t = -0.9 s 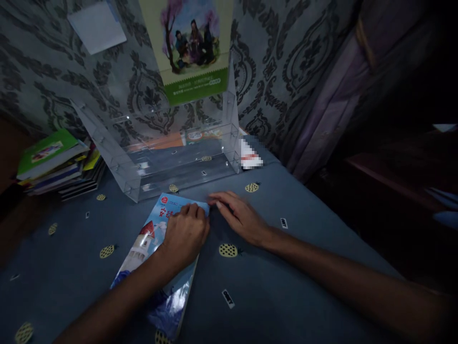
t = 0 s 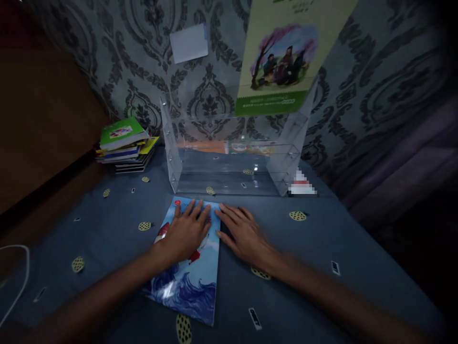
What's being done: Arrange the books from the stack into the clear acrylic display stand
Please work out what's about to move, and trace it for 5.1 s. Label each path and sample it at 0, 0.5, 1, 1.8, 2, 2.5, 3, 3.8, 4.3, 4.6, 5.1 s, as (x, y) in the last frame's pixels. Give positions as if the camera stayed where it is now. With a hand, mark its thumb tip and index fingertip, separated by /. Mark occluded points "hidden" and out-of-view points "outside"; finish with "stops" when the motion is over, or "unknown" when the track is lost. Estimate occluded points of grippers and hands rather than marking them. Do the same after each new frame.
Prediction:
blue fairy-tale book: (188, 253) (181, 241) stops
left hand: (208, 223)/(210, 208) (204, 213)/(209, 202) (207, 213)/(215, 204) (205, 237)/(214, 225) (205, 237)/(215, 225) (205, 236)/(215, 225) (205, 235)/(214, 224) (205, 231)/(215, 222) (204, 245)/(214, 237) (198, 286)/(209, 265) (200, 297)/(208, 284)
right hand: (217, 230)/(213, 213) (214, 217)/(208, 201) (219, 213)/(209, 198) (215, 218)/(207, 208) (214, 223)/(203, 210) (211, 221)/(204, 207) (212, 237)/(205, 216) (214, 254)/(203, 251) (218, 262)/(204, 253) (218, 263)/(205, 253) (216, 293)/(203, 286)

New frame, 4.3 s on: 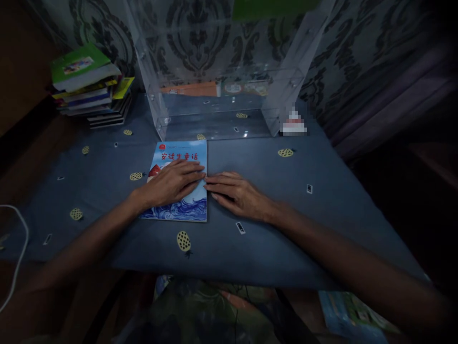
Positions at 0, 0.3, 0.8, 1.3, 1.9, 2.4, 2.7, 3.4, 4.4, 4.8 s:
left hand: (199, 183)/(208, 177) (196, 213)/(205, 199) (198, 221)/(204, 211) (197, 218)/(205, 212) (196, 220)/(205, 212) (196, 236)/(204, 220) (193, 236)/(201, 220) (155, 230)/(163, 214) (161, 194)/(168, 176) (168, 191)/(166, 167)
right hand: (212, 195)/(199, 190) (213, 195)/(201, 191) (212, 215)/(200, 213) (212, 217)/(201, 216) (213, 227)/(204, 224) stops

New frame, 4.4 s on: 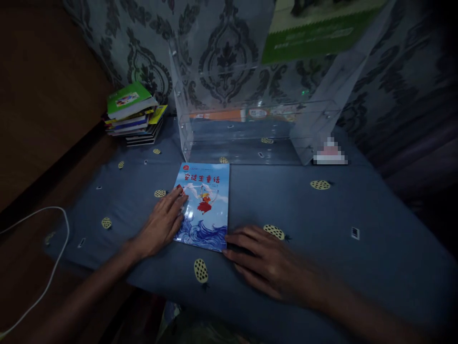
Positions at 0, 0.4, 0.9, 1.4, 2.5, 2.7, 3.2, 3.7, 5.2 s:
blue fairy-tale book: (201, 204) (201, 204) (201, 204) (201, 204) (201, 204) (201, 204) (201, 204) (201, 204) (222, 195)
left hand: (181, 214)/(190, 197) (187, 212)/(188, 188) (193, 184)/(192, 170) (196, 176)/(194, 171) (230, 184)/(236, 174) (231, 187)/(232, 173) (234, 209)/(234, 177) (231, 255)/(236, 205) (213, 147)/(218, 153)
right hand: (236, 263)/(220, 254) (236, 263)/(220, 254) (235, 256)/(221, 252) (230, 192)/(221, 190) (238, 169)/(226, 161) (236, 169)/(225, 163) (233, 171)/(224, 164) (226, 181)/(223, 164) (236, 184)/(240, 165)

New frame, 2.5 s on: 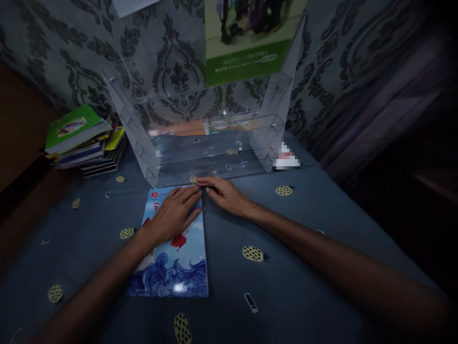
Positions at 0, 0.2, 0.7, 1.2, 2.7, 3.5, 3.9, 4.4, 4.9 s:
blue fairy-tale book: (172, 237) (172, 237) (172, 237) (172, 237) (191, 230) (233, 182) (223, 177) (223, 177) hidden
left hand: (202, 208)/(206, 194) (203, 212)/(202, 194) (208, 237)/(204, 199) (211, 300)/(209, 233) (171, 180)/(179, 183) unknown
right hand: (207, 189)/(194, 182) (205, 190)/(193, 185) (202, 193)/(193, 186) (197, 204)/(192, 186) (202, 215)/(206, 187) (218, 173)/(242, 106) (214, 174)/(240, 111) (259, 193)/(238, 186) unknown

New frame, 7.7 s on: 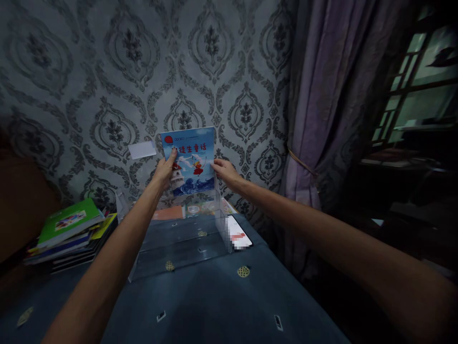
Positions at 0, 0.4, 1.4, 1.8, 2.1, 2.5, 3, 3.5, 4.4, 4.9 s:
left hand: (177, 146)/(181, 153) (178, 148)/(180, 153) (172, 153)/(169, 163) (174, 159)/(174, 166) (173, 160)/(176, 165) (171, 167)/(170, 164) (89, 216)/(81, 211) (79, 233)/(77, 226) (79, 229)/(79, 229) (71, 236)/(75, 230)

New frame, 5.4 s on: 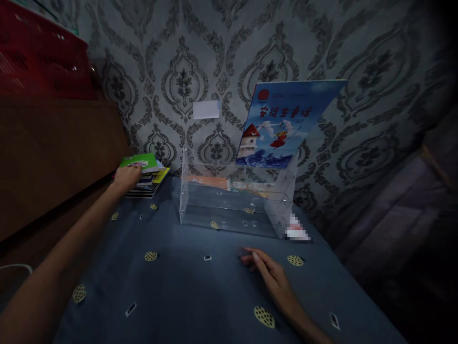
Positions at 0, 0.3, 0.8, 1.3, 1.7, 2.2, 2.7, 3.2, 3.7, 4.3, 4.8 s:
bright green book with cartoon picture: (139, 164) (137, 167) (137, 169) (131, 173) (129, 190) (136, 241) (135, 251) (150, 295) (194, 318) (201, 309) (202, 303)
left hand: (139, 172)/(140, 169) (136, 176)/(137, 172) (136, 182)/(142, 170) (126, 194)/(130, 175) (122, 218)/(129, 193) (140, 222)/(137, 212) (143, 218)/(143, 211) (161, 242)/(163, 230) (209, 253)/(210, 241) (195, 238)/(193, 228) (190, 254)/(191, 239)
right hand: (253, 253)/(241, 249) (254, 253)/(241, 249) (253, 254)/(240, 251) (252, 255)/(240, 253) (252, 255)/(240, 253) (250, 255)/(238, 252) (250, 255)/(238, 252) (248, 257)/(237, 253) (245, 270)/(234, 261) (246, 271)/(235, 258) (237, 271)/(230, 252)

